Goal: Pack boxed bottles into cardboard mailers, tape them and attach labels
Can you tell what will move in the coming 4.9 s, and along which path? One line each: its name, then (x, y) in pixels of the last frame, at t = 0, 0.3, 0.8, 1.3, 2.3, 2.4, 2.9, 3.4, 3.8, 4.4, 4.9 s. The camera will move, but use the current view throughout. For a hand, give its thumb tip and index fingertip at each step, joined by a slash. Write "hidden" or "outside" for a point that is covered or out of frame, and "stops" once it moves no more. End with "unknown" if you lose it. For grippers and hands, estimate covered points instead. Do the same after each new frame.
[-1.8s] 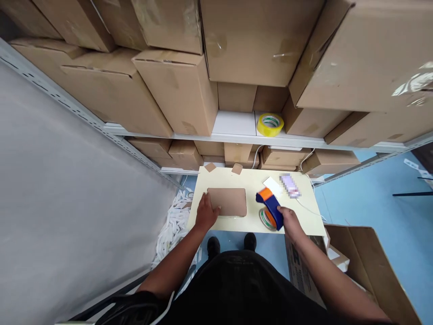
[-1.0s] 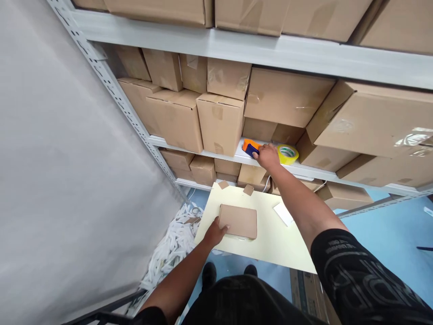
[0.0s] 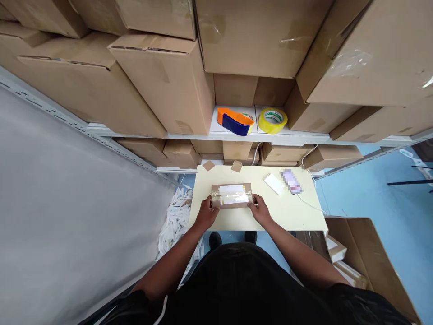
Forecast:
white shipping label: (274, 183) (274, 183) (274, 183) (272, 178) (248, 170) (249, 165) (275, 179) (255, 200) (253, 206) (257, 204) (244, 201)
left hand: (217, 207)/(213, 196) (229, 193)/(228, 183) (288, 191)/(283, 187) (281, 186)/(279, 187) (247, 169)/(246, 172) (249, 167)/(247, 172) (272, 194)/(268, 196) (232, 223)/(231, 224) (230, 227)/(229, 228) (241, 225)/(239, 227) (236, 216)/(235, 219)
right hand: (250, 203)/(251, 197) (257, 207)/(257, 201) (286, 218)/(282, 218) (289, 211)/(285, 213) (270, 182)/(272, 173) (270, 182)/(272, 172) (273, 182)/(270, 182) (245, 215)/(245, 206) (244, 220)/(244, 212) (249, 218)/(247, 211) (247, 207)/(249, 197)

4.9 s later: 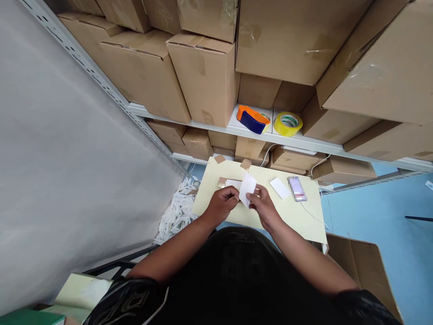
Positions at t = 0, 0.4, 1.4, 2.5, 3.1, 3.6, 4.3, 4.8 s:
small cardboard mailer: (233, 187) (233, 187) (233, 187) (233, 187) (236, 190) (275, 208) (395, 276) outside
white shipping label: (248, 190) (237, 198) (245, 192) (237, 190) (236, 190) (276, 207) (396, 276) outside
left hand: (239, 198)/(238, 201) (236, 200)/(237, 204) (153, 221)/(150, 223) (226, 189)/(225, 190) (224, 190)/(224, 186) (261, 201)/(261, 193) (389, 259)/(380, 247) outside
right hand: (250, 195)/(253, 188) (239, 199)/(237, 201) (252, 188)/(252, 191) (247, 200)/(244, 201) (251, 194)/(251, 192) (298, 222)/(293, 217) (428, 319)/(404, 302) outside

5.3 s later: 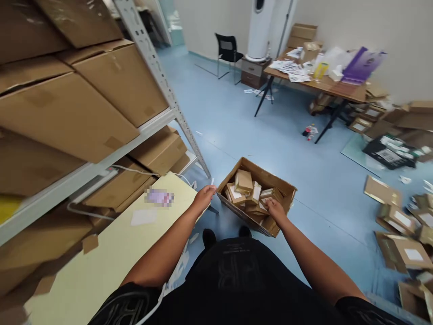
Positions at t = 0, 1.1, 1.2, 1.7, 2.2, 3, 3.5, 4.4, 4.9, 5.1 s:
green bottle box: hidden outside outside outside outside outside outside outside (71, 296) (83, 291)
left hand: (215, 187)/(217, 188) outside outside unknown
right hand: (267, 198)/(263, 203) outside outside outside outside outside outside (54, 324)/(51, 323) (73, 312)/(75, 286) (98, 295)/(90, 281)

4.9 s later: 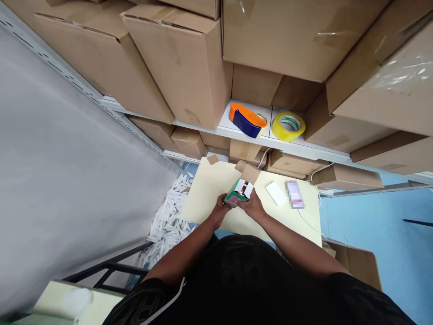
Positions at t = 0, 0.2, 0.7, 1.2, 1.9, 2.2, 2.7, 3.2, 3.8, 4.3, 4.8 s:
green bottle box: (239, 191) (239, 194) (242, 194) (241, 198) (240, 198) (242, 197) (243, 195) (242, 196) (246, 184) stops
pink bottle: hidden hidden hidden (241, 199) (242, 200) (245, 200) (229, 198) (209, 201) (221, 201) (210, 199) (208, 201)
left hand: (232, 206)/(227, 195) (232, 206)/(230, 196) (234, 199)/(235, 190) (233, 200)/(240, 194) (241, 205)/(238, 196) (245, 203)/(244, 197) (219, 201)/(219, 188) (207, 202)/(207, 185) (203, 187)/(204, 168) (208, 199)/(212, 184) (208, 199)/(214, 183)
right hand: (237, 202)/(243, 188) (240, 205)/(242, 191) (238, 203)/(245, 189) (249, 206)/(249, 192) (239, 209)/(242, 195) (240, 209)/(243, 195) (238, 207)/(243, 194) (247, 214)/(252, 203) (234, 213)/(228, 204) (212, 224)/(218, 206) (215, 223)/(217, 207)

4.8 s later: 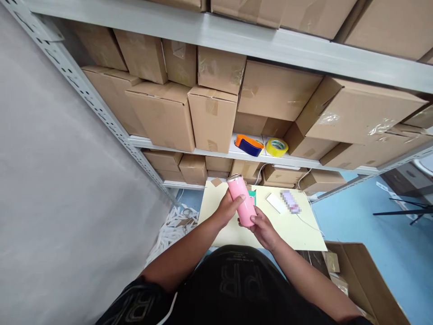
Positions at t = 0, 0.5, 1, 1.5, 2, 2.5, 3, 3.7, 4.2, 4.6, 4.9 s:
green bottle box: (252, 196) (252, 196) (252, 196) (252, 196) (252, 196) (252, 196) (252, 196) (247, 205) (260, 204) (259, 209) (261, 208)
pink bottle: (242, 200) (256, 198) (267, 200) (261, 195) (259, 195) (268, 200) (283, 201) (299, 217) (293, 203) (274, 192) (269, 200)
left hand: (243, 197)/(241, 187) (255, 194)/(251, 186) (274, 198)/(263, 190) unknown
right hand: (251, 216)/(246, 207) (266, 214)/(257, 204) (273, 220)/(269, 205) (264, 217)/(269, 201) (261, 217)/(264, 205) (277, 189)/(273, 179) (285, 191)/(288, 184) (302, 209)/(305, 205) (303, 193)/(302, 191) (278, 191)/(283, 184) (265, 204)/(270, 195)

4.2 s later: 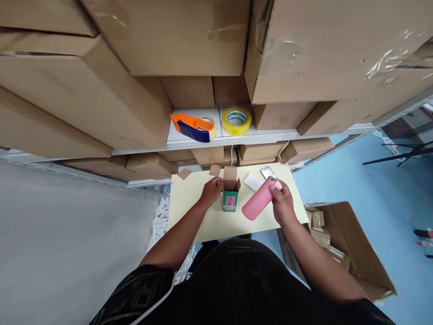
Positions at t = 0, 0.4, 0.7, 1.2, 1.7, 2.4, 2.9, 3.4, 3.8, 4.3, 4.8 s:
green bottle box: (231, 196) (229, 204) (231, 203) (233, 201) (232, 200) (234, 203) (234, 202) (231, 204) (192, 188) (185, 181) (185, 182)
pink bottle: (260, 199) (237, 190) (235, 196) (233, 202) hidden hidden hidden hidden hidden hidden hidden
left hand: (221, 185)/(224, 181) (222, 202)/(223, 194) (225, 206)/(226, 197) (227, 208)/(221, 193) (224, 197)/(222, 181) (230, 211)/(232, 205) (232, 211)/(233, 207) (230, 216)/(223, 200) (195, 199)/(191, 188) (187, 191)/(183, 181) (177, 222)/(177, 218)
right hand: (272, 186)/(274, 179) (240, 188)/(250, 174) (230, 202)/(237, 189) (240, 206)/(244, 191) (236, 210)/(234, 202) (238, 211)/(240, 200) (238, 211)/(238, 203) (235, 214)/(234, 201) (199, 201)/(197, 188) (192, 195)/(193, 182) (197, 143)/(198, 132)

